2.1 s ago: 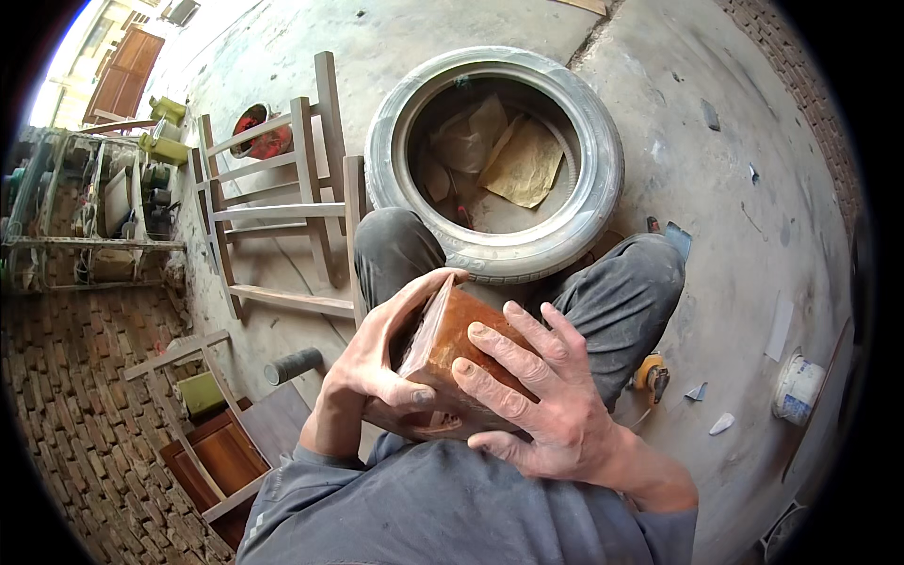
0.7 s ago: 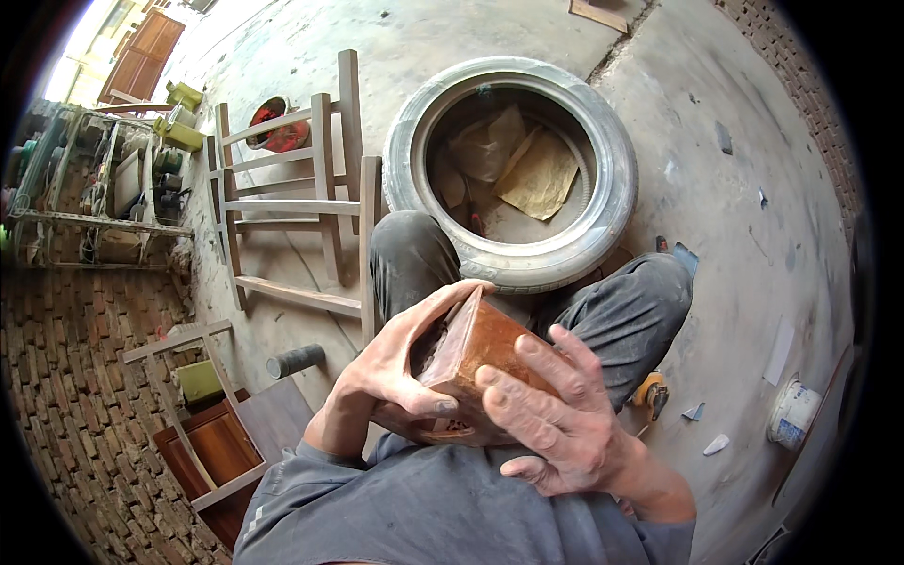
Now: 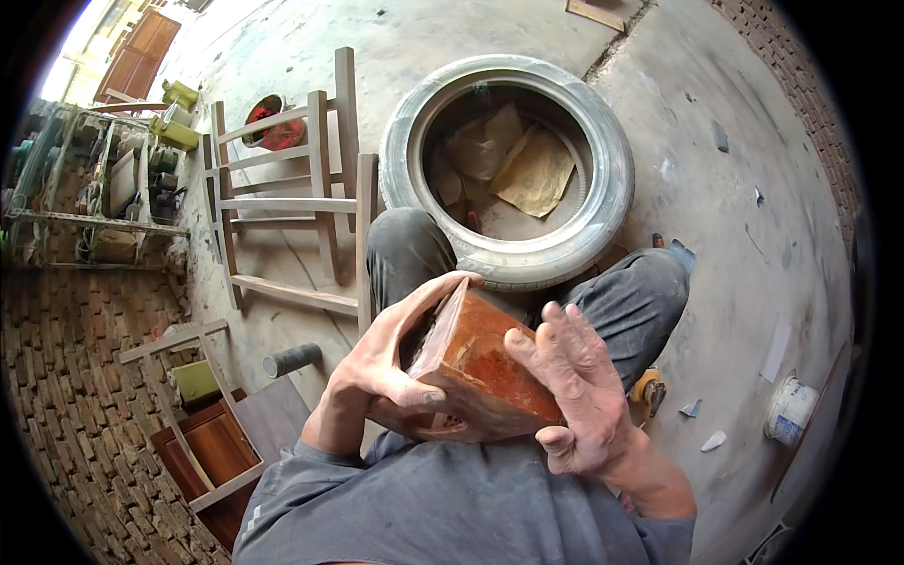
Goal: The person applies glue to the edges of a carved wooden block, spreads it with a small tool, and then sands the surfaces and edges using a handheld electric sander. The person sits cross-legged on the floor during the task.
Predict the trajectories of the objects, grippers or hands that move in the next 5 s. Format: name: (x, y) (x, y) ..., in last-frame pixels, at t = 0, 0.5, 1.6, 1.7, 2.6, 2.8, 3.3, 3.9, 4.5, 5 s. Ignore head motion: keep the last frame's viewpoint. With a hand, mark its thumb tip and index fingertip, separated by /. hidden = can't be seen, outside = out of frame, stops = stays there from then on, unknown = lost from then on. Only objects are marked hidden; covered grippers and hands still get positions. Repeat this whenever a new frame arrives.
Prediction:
reddish-brown wooden tissue box: (473, 367) (477, 361) (503, 294) (504, 285) (502, 286) (498, 277) (532, 266) (534, 263) (517, 306) (532, 320)
white plastic glue bottle: hidden hidden hidden hidden (648, 312) (648, 312) (676, 314) (745, 320) (616, 385) (596, 399)
left hand: (441, 404)/(470, 279) (434, 396)/(462, 272) (495, 357)/(435, 264) (496, 347)/(441, 258) (500, 321)/(434, 248) (509, 317)/(439, 245) (530, 313)/(488, 235) (543, 311)/(521, 199) (513, 360)/(495, 232) (511, 374)/(502, 248)
right hand: (529, 440)/(528, 335) (547, 421)/(545, 354) (681, 315)/(707, 286) (681, 315)/(715, 289) (640, 362)/(649, 359) (637, 336)/(652, 329) (647, 335)/(657, 329) (741, 322)/(756, 307) (606, 402)/(616, 356) (584, 413)/(594, 366)

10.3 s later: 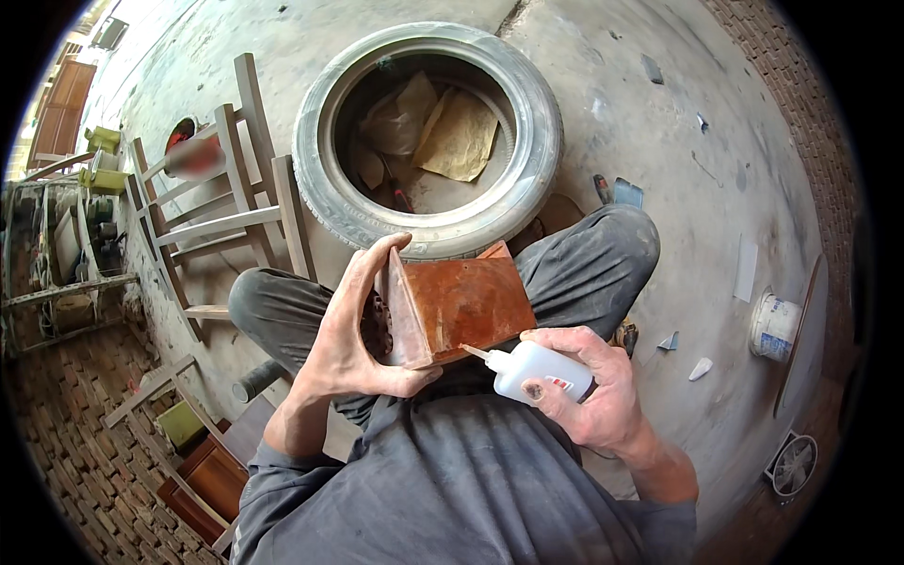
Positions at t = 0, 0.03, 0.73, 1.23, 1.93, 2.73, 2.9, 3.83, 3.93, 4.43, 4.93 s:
reddish-brown wooden tissue box: (455, 307) (455, 307) (453, 308) (452, 307) (450, 310) (400, 312) (403, 305) (419, 274) stops
white plastic glue bottle: (541, 374) (542, 373) (542, 373) (537, 372) (574, 342) (679, 265) (700, 250) hidden hidden hidden hidden
left hand: (433, 373)/(403, 239) (432, 372)/(403, 239) (429, 377)/(398, 239) (429, 376)/(396, 242) (422, 380)/(387, 239) (358, 341)/(374, 205) (362, 331)/(379, 198) (417, 238)/(407, 180) (413, 223)/(407, 181) (402, 210)/(408, 185) (402, 226)/(414, 194)
right hand: (525, 389)/(532, 336) (526, 388)/(534, 335) (529, 389)/(532, 338) (525, 386)/(531, 335) (562, 369)/(583, 311) (678, 289)/(694, 244) (702, 266)/(717, 238) (621, 265)/(632, 260) (618, 269)/(630, 261) (613, 279)/(624, 272) (614, 278)/(622, 274)

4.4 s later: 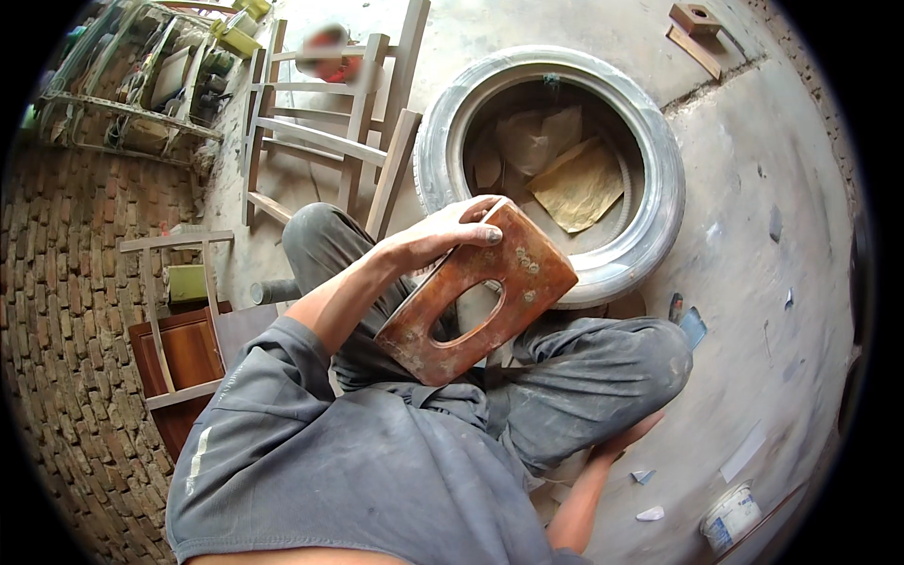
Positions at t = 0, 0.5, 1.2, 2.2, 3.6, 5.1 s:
reddish-brown wooden tissue box: (477, 294) (479, 298) (488, 315) (469, 322) (420, 324) (468, 375)
left hand: (500, 235)/(516, 210) (492, 250)/(517, 221) (484, 217)/(508, 243) (521, 213)/(483, 265) (461, 194)/(432, 247) (534, 271)/(498, 315)
right hand: (636, 396)/(649, 395) (637, 396)/(645, 396) (627, 394)/(644, 395) (614, 413)/(618, 408) (606, 405)/(616, 406) (556, 405)/(565, 401)

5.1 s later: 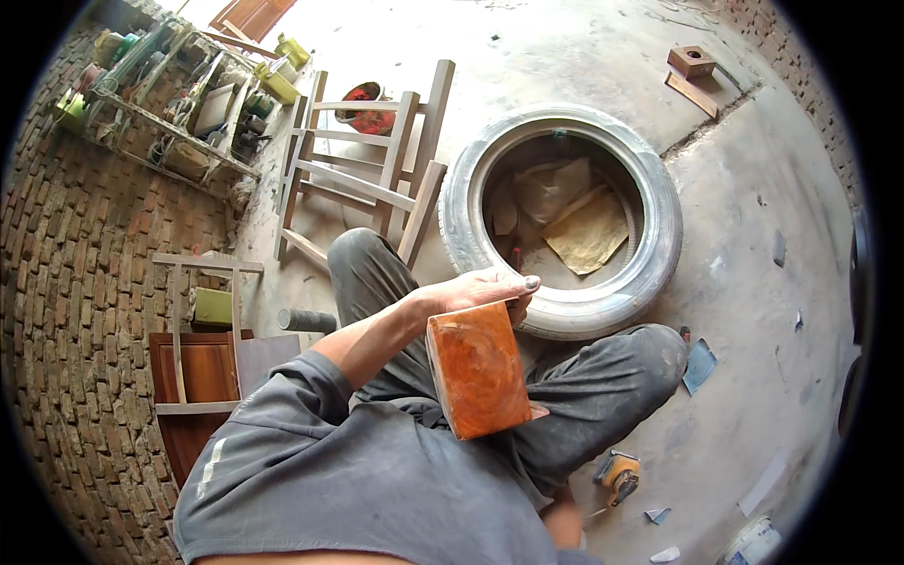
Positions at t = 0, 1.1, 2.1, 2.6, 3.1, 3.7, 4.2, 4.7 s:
reddish-brown wooden tissue box: (479, 370) (480, 394) (465, 412) (467, 418) (470, 420) (471, 424) stops
small wooden-handled chisel: hidden (581, 448) (522, 424) (512, 415) (511, 418) (509, 418) (509, 426) (487, 412)
left hand: (534, 277)/(506, 318) (562, 324)/(522, 355) (556, 347)/(498, 362) (556, 362)/(501, 367) (563, 369)/(507, 374) (565, 374)/(508, 378) stops
right hand: (567, 442)/(576, 439) (568, 468)/(588, 435) (531, 454)/(501, 407) (523, 450)/(488, 402) (520, 449)/(484, 405) (521, 451)/(483, 408) (523, 455)/(483, 413) (512, 446)/(467, 404)

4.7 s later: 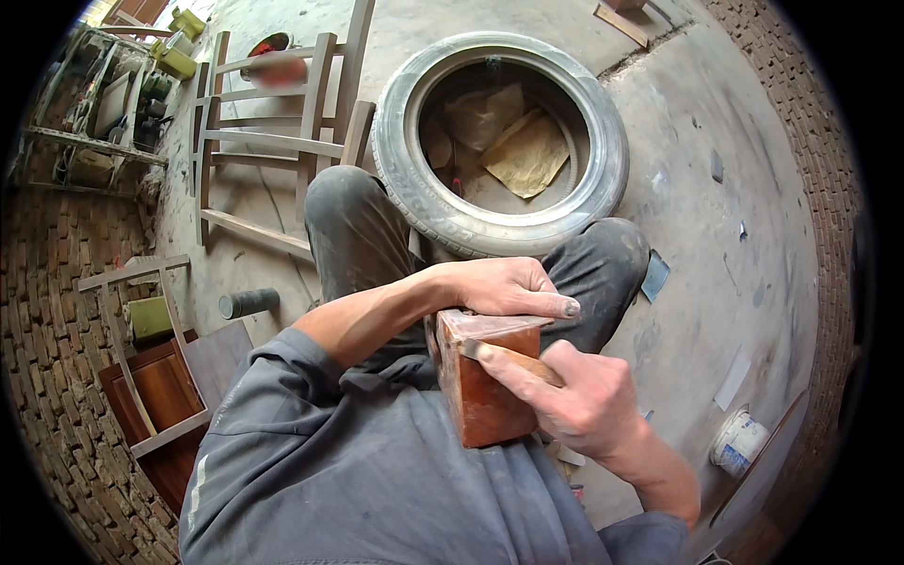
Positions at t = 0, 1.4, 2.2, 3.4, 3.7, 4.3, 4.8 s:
reddish-brown wooden tissue box: (489, 379) (490, 370) (489, 359) (490, 347) (489, 344) (488, 339) (494, 336)
small wooden-handled chisel: (508, 359) (547, 376) (512, 365) (515, 401) (510, 399) (510, 374) (522, 381)
left hand: (574, 308)/(514, 321) (574, 293)/(512, 306) (568, 279)/(511, 301) (560, 262)/(514, 295) (560, 260)/(518, 294) (558, 257)/(516, 289) (559, 254)/(516, 286)
right hand: (538, 387)/(491, 356) (564, 399)/(530, 371) (529, 395)/(492, 355) (528, 424)/(497, 390) (527, 424)/(492, 391) (524, 410)/(496, 365) (529, 411)/(504, 368)

